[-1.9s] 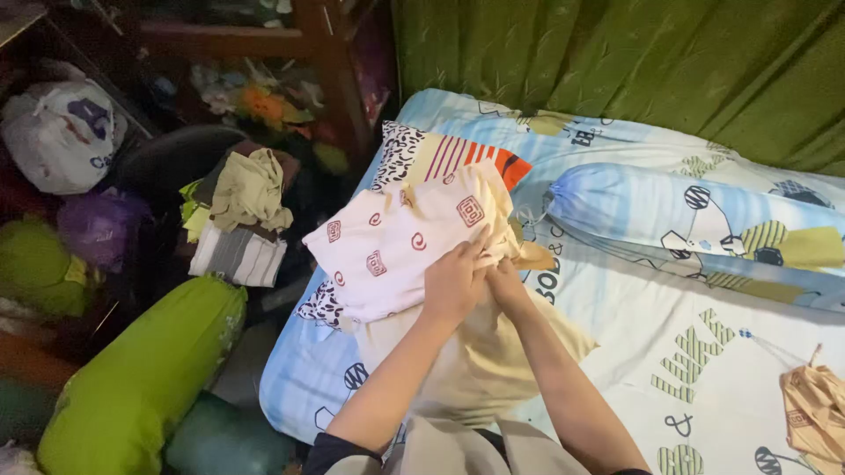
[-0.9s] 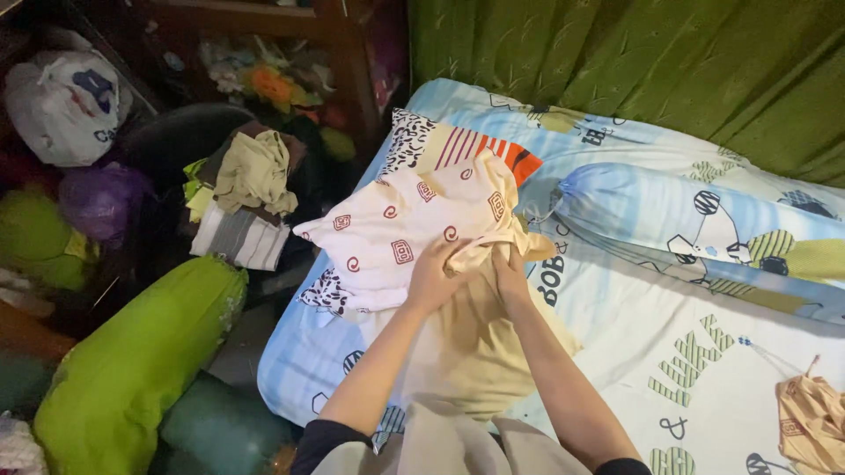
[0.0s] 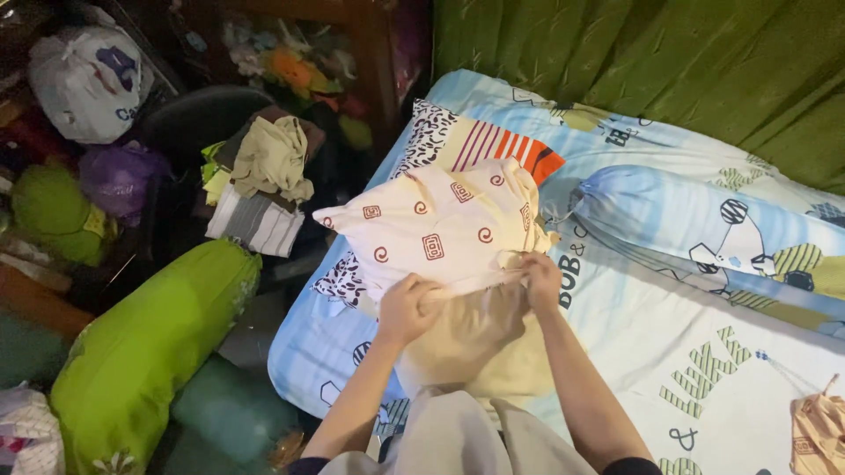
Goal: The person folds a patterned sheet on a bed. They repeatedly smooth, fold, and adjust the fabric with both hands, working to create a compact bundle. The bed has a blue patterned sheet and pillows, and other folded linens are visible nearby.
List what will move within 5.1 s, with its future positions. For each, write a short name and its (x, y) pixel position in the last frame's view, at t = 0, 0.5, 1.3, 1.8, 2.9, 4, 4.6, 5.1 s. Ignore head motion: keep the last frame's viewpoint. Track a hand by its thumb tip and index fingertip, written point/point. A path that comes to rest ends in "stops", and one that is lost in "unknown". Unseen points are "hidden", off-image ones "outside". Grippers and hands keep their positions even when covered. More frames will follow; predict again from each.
cream pillowcase with brown pattern: (436, 230) (443, 223) (468, 237) (427, 250) (435, 267) (412, 252) (389, 252) (409, 249)
plain beige pillow: (475, 332) (471, 324) (541, 335) (524, 326) (543, 334) (550, 293) (511, 298) (525, 300)
left hand: (444, 309)/(440, 290) (409, 259)/(362, 247) (442, 237)/(403, 193) (373, 245)/(369, 241) (354, 176)/(342, 160) (388, 219)/(341, 194) (473, 209)/(467, 204) (516, 243)/(511, 228)
right hand: (529, 265)/(518, 259) (526, 241)/(538, 235) (463, 314)/(467, 298) (459, 329)/(457, 315) (523, 298)/(519, 299) (528, 230)/(542, 227) (491, 280)/(497, 256) (501, 281)/(506, 258)

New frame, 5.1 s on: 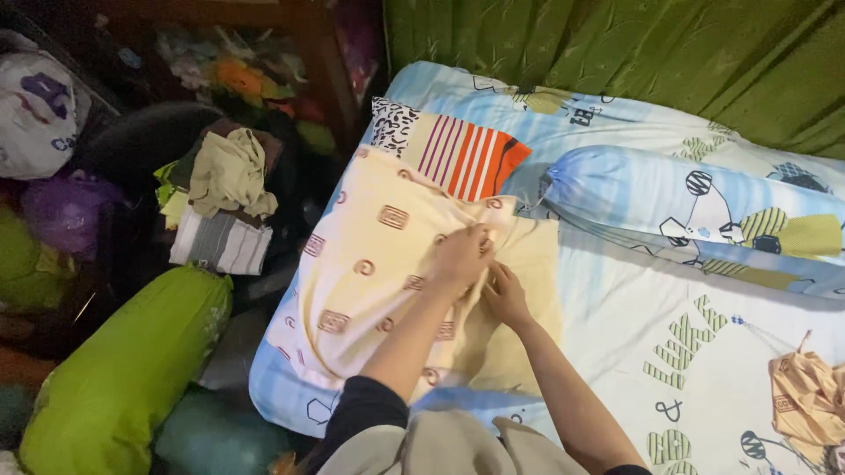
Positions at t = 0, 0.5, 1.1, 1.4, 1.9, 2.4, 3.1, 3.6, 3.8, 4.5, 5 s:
cream pillowcase with brown pattern: (383, 264) (379, 262) (475, 283) (644, 351) (666, 396) (669, 389) (674, 392) (698, 400) (713, 406) (644, 391) (655, 390)
plain beige pillow: (508, 303) (493, 295) (666, 346) outside outside outside outside outside outside outside outside
left hand: (493, 248)/(487, 232) (428, 298)/(407, 270) (552, 302)/(540, 298) (774, 384)/(745, 373) outside/(737, 468) outside outside/(762, 462) outside outside outside/(670, 474) outside
right hand: (482, 286)/(486, 261) (504, 296)/(498, 290) (700, 319)/(696, 322) outside outside (753, 438)/(755, 425) (802, 450)/(790, 445) (805, 462)/(791, 455) (797, 462)/(788, 453) outside/(747, 456) outside/(707, 469)

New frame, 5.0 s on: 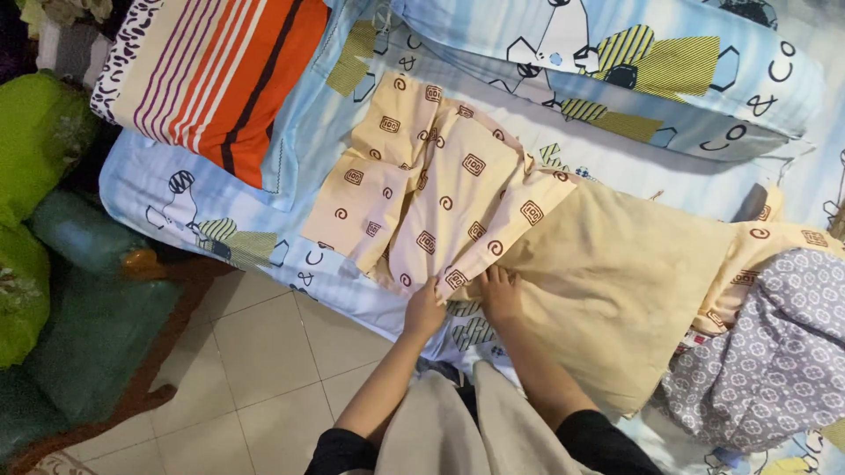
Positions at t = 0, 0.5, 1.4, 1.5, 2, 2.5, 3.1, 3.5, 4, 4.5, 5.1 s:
cream pillowcase with brown pattern: (436, 187) (444, 193) (459, 197) (458, 195) (460, 177) (467, 166) (486, 169) (495, 163) (461, 188) (471, 193) (458, 194)
plain beige pillow: (601, 284) (603, 279) (615, 286) (616, 283) (603, 270) (617, 253) (620, 266) (618, 275) (604, 271) (619, 277) (612, 294)
left hand: (440, 303)/(440, 285) (496, 284)/(497, 251) (532, 306)/(529, 278) (547, 275)/(531, 271) (577, 200)/(562, 182) (595, 165)/(548, 167) (627, 174)/(612, 185) (631, 177)/(628, 174) (517, 257)/(516, 249) (577, 265)/(576, 255) (475, 290)/(478, 272)
right hand: (483, 303)/(480, 267) (491, 266)/(488, 253) (564, 264)/(569, 251) (565, 262)/(570, 252) (588, 208)/(602, 193) (579, 190)/(593, 187) (570, 212)/(583, 206) (574, 213)/(593, 197) (552, 285)/(567, 253) (561, 291)/(561, 282) (518, 316)/(524, 292)

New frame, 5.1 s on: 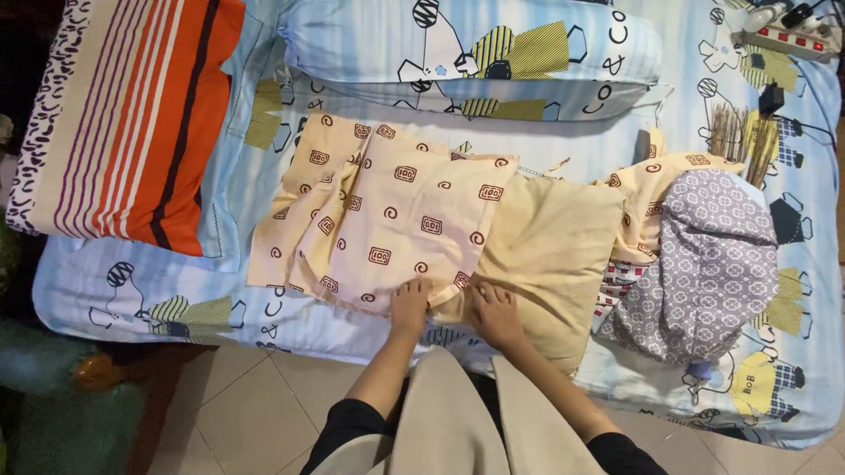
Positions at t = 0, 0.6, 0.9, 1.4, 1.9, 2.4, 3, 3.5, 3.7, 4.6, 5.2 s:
cream pillowcase with brown pattern: (383, 218) (376, 210) (360, 218) (379, 240) (374, 236) (373, 230) (376, 218) (388, 206) (402, 153) (342, 209) (377, 208)
plain beige pillow: (544, 264) (543, 259) (538, 258) (547, 274) (531, 281) (522, 281) (533, 265) (542, 246) (590, 188) (523, 237) (559, 241)
left hand: (427, 301)/(424, 284) (453, 252)/(448, 235) (414, 255)/(405, 242) (492, 272)/(497, 246) (451, 281)/(446, 272) (458, 256)/(447, 254) (467, 187)/(452, 161) (461, 175)/(438, 173) (474, 150)/(437, 143) (421, 239)/(394, 245) (475, 229)/(466, 231)
right hand: (470, 312)/(468, 288) (477, 291)/(483, 256) (469, 277)/(465, 240) (459, 277)/(468, 256) (456, 335)/(455, 299) (528, 259)/(541, 242) (511, 215)/(523, 198) (517, 207)/(521, 202) (555, 183)/(563, 171) (501, 240)/(492, 206) (506, 245)/(502, 219)

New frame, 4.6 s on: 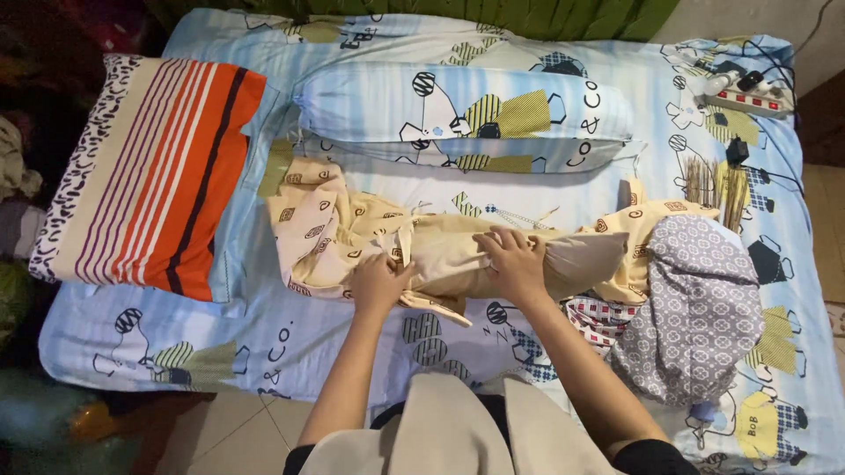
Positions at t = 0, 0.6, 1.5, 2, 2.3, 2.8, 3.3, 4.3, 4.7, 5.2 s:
cream pillowcase with brown pattern: (346, 240) (377, 239) (357, 286) (358, 285) (366, 258) (375, 252) (373, 227) (371, 215) (349, 224) (378, 195)
plain beige pillow: (508, 264) (542, 269) (532, 279) (526, 285) (534, 281) (520, 277) (559, 262) (517, 281) (499, 281) (536, 233)
left hand: (416, 267)/(391, 273) (465, 257)/(457, 259) (453, 261)/(440, 268) (451, 242)/(447, 255) (474, 245)/(468, 253) (426, 281)/(410, 290) (490, 227)/(489, 244) (426, 252)/(436, 245) (390, 215)/(390, 215) (413, 256)/(418, 254)
right hand: (490, 268)/(479, 237) (495, 274)/(490, 250) (465, 283)/(462, 264) (463, 287)/(459, 268) (473, 269)/(475, 262) (467, 258)/(469, 244) (472, 246)/(484, 247) (461, 271)/(462, 260) (456, 282)/(450, 244) (510, 285)/(500, 271)

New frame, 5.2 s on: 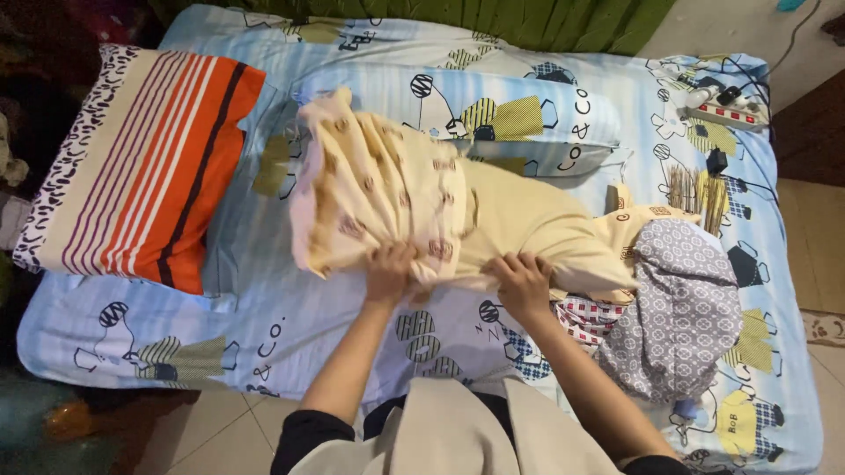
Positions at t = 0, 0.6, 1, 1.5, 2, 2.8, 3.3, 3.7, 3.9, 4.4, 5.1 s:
cream pillowcase with brown pattern: (376, 191) (372, 239) (373, 233) (381, 221) (374, 226) (391, 233) (405, 183) (396, 191) (405, 227) (414, 245) (392, 222)
plain beige pillow: (528, 231) (517, 265) (517, 259) (518, 244) (518, 239) (542, 267) (561, 271) (560, 269) (565, 274) (563, 274) (576, 271)
left hand: (409, 251)/(413, 249) (445, 278)/(432, 271) (464, 242)/(462, 247) (458, 205)/(446, 197) (453, 197)/(433, 191) (468, 204)/(471, 206) (474, 231)/(461, 232) (461, 222)/(449, 225) (489, 256)/(479, 258) (399, 193)/(394, 193) (288, 146)/(270, 128)
right hand: (503, 282)/(494, 267) (487, 292)/(488, 285) (490, 279)/(487, 249) (485, 200)/(486, 190) (470, 211)/(485, 207) (485, 250)/(480, 233) (482, 256)/(484, 230) (484, 264)/(480, 235) (493, 258)/(509, 233) (497, 278)/(487, 250) (504, 251)/(512, 232)

